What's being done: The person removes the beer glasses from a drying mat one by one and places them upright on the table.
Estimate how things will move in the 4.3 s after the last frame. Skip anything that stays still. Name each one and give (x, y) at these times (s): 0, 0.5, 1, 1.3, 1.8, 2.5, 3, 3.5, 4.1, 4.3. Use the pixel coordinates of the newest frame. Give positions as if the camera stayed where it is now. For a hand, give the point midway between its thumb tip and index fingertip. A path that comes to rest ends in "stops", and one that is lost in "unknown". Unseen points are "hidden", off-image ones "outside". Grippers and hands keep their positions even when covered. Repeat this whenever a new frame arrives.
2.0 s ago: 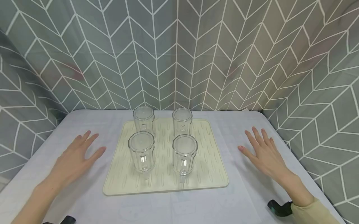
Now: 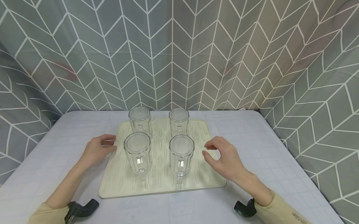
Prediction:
clear beer mug with handle: (181, 156) (181, 156) (181, 156) (181, 156) (183, 155) (183, 153) (183, 153) (182, 153) (183, 151) (186, 148)
right hand: (205, 152) (199, 158) (186, 173) (179, 179) (180, 177) (187, 174) (189, 171) (190, 171) (194, 171) (196, 168)

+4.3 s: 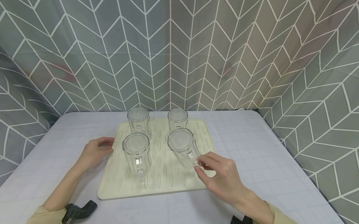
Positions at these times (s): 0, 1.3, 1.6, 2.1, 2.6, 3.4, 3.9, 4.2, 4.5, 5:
clear beer mug with handle: (185, 147) (185, 133) (184, 135) (184, 135) (183, 135) (183, 136) (182, 137) (182, 137) stops
left hand: (110, 145) (110, 145) (110, 144) (111, 133) (121, 127) (149, 132) (170, 137) stops
right hand: (195, 168) (197, 154) (197, 155) (196, 155) (196, 155) (195, 156) (195, 158) stops

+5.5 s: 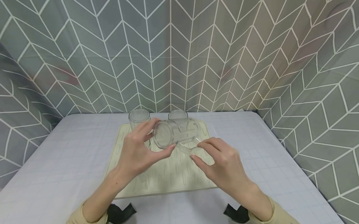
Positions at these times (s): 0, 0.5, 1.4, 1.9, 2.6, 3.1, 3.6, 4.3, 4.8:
clear beer mug with handle: (176, 133) (174, 128) (173, 125) (174, 125) (175, 124) (178, 123) (179, 121) (183, 121) (184, 120)
left hand: (167, 135) (163, 132) (161, 130) (161, 130) (163, 131) (166, 132) (167, 133) (167, 133) (169, 136)
right hand: (195, 154) (194, 152) (192, 148) (191, 147) (192, 143) (193, 142) (195, 141) (197, 139) (199, 136)

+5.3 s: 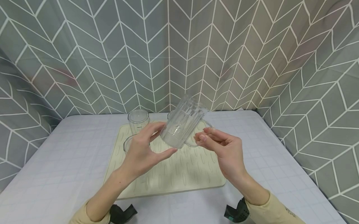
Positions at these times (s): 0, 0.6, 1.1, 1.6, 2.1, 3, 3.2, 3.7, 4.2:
clear beer mug with handle: (183, 122) (183, 124) (197, 125) (208, 124) (208, 125) (206, 126) (208, 126) (212, 126) (216, 125)
left hand: (170, 139) (171, 140) (161, 133) (146, 123) (121, 113) (109, 127) (108, 131) (110, 145) (110, 147)
right hand: (201, 135) (198, 141) (198, 143) (203, 139) (203, 138) (204, 138) (205, 138) (209, 139) (214, 139)

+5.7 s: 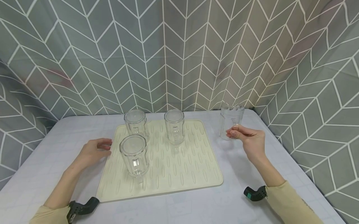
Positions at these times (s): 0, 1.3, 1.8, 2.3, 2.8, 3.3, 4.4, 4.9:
clear beer mug with handle: (231, 122) (243, 122) (248, 121) (253, 121) (254, 120) stops
right hand: (230, 130) (248, 126) (253, 127) (261, 127) (262, 128) (265, 127) (266, 127) (270, 125)

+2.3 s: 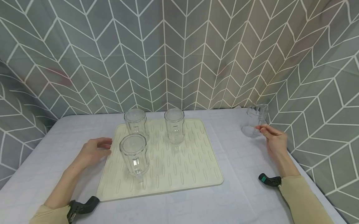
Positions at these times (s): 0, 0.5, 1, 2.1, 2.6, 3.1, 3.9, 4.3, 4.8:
right hand: (262, 126) (263, 127) (266, 126) (267, 126) (271, 125) (273, 120) (244, 120) (231, 124) (215, 127)

